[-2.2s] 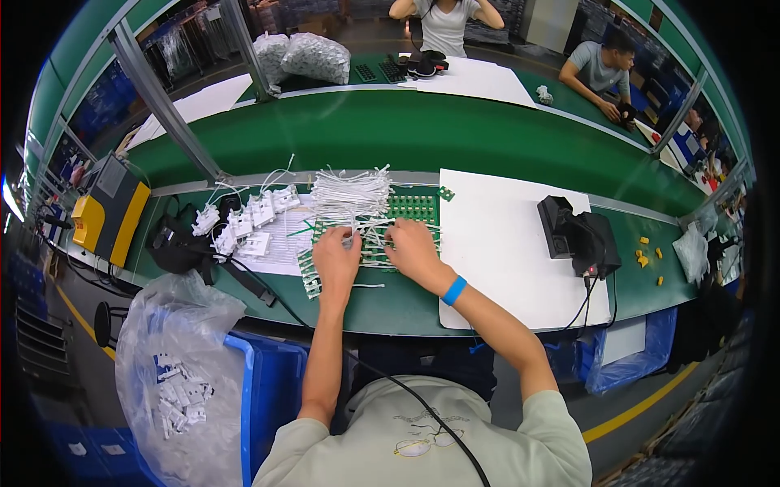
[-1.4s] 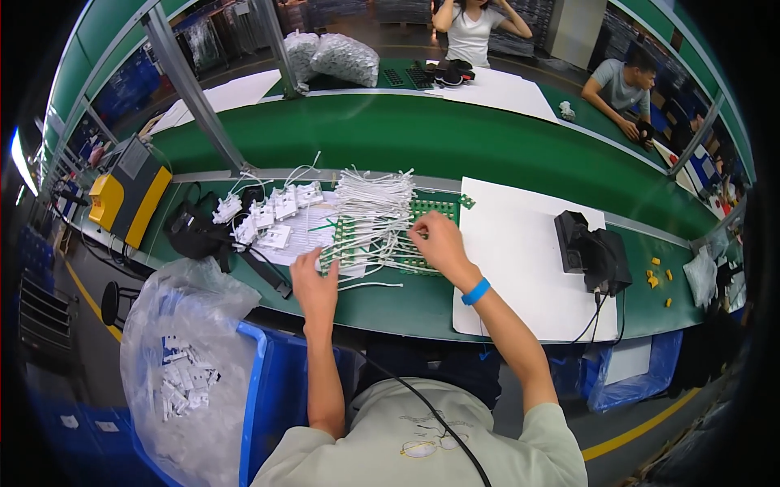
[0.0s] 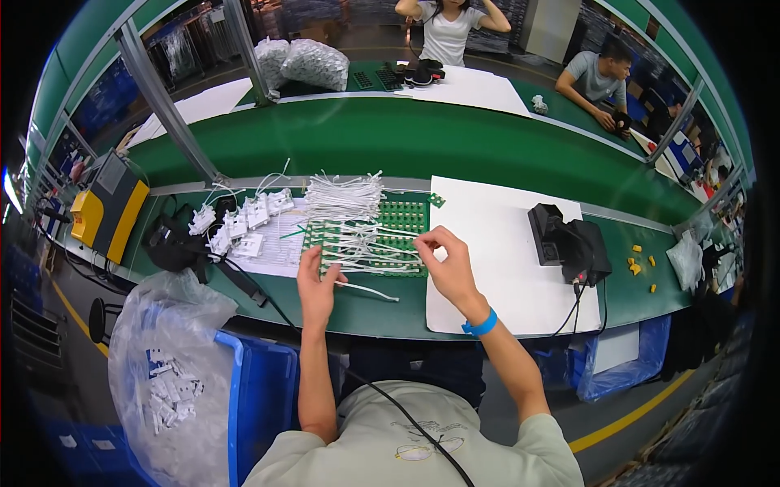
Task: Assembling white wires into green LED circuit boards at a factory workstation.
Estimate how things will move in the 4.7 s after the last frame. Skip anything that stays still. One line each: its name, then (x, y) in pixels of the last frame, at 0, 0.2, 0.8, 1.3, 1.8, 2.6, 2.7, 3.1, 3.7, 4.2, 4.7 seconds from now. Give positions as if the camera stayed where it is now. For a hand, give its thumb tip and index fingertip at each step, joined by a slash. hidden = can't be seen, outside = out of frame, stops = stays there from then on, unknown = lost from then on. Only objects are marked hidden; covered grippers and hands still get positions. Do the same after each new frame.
strip of green circuit boards with white wires: (351, 252) (357, 247) (334, 243) (359, 282) (344, 293) (355, 292) (354, 288) (353, 285) (336, 291) (335, 304) (320, 300)
left hand: (335, 263)/(321, 246) (348, 265)/(333, 245) (324, 256)/(320, 243) (346, 266)/(350, 270) (331, 284)/(331, 281) (345, 300)/(331, 279) (347, 296)/(332, 276) (345, 294)/(329, 274) (316, 283)/(307, 271) (320, 295)/(319, 287) (331, 296)/(332, 290)
right hand: (417, 246)/(417, 245) (389, 233)/(391, 216) (354, 228)/(359, 223) (351, 255)/(361, 252) (332, 270)/(340, 269) (336, 261)/(341, 258) (337, 258)/(343, 254) (330, 254)/(336, 249) (318, 251)/(320, 246) (324, 287)/(324, 287) (339, 285)/(340, 290)

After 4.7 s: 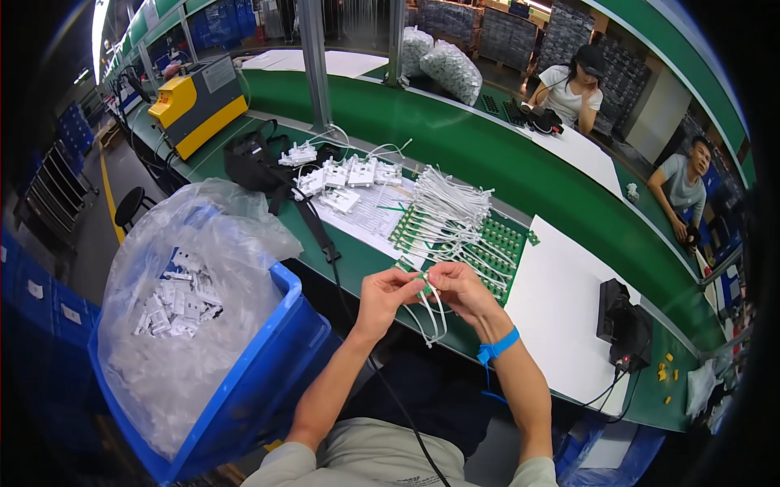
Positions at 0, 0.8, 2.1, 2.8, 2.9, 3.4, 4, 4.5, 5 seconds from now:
single small green circuit board with white wire: (425, 281) (443, 289) (516, 270) (517, 281) (527, 285) (549, 313) (618, 296) (569, 331) (569, 326)
white plastic housing: hidden hidden hidden (162, 280) (133, 256) (523, 314) (608, 301) (545, 325) (549, 334)
left hand: (418, 281)/(421, 276) (435, 288)/(436, 281) (233, 297)/(220, 304) (165, 288)/(152, 284) (141, 261)/(130, 259) (481, 315)/(521, 309) (584, 328)/(613, 297) (548, 324)/(551, 304) (554, 336)/(561, 318)
right hand: (430, 274)/(428, 279) (447, 280)/(447, 286) (523, 266)/(514, 258) (520, 287)/(513, 276) (528, 289)/(522, 278) (549, 318)/(551, 304) (619, 304)/(620, 301) (575, 336)/(581, 334) (571, 335)/(576, 331)

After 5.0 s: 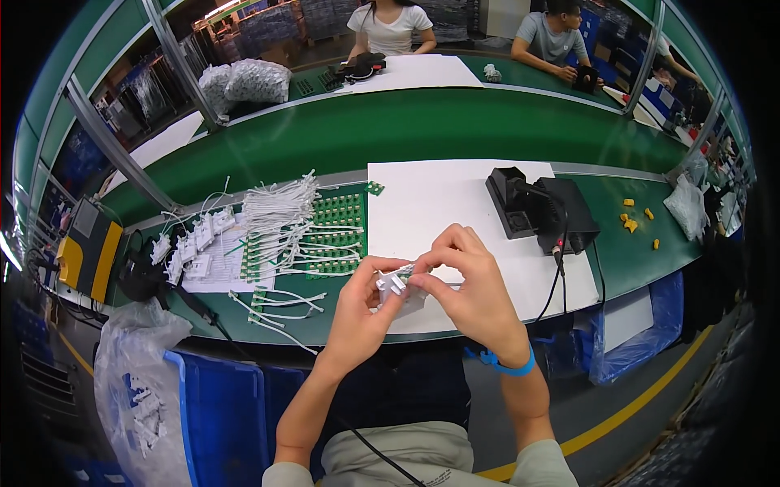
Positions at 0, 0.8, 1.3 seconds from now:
single small green circuit board with white wire: (408, 272) (385, 266) (382, 270)
white plastic housing: (397, 290) (384, 287) (378, 291)
left hand: (405, 288)/(403, 265) (387, 275)/(377, 254) (388, 280)/(374, 258)
right hand: (419, 280)/(421, 272) (406, 279)/(407, 261) (407, 278)/(403, 263)

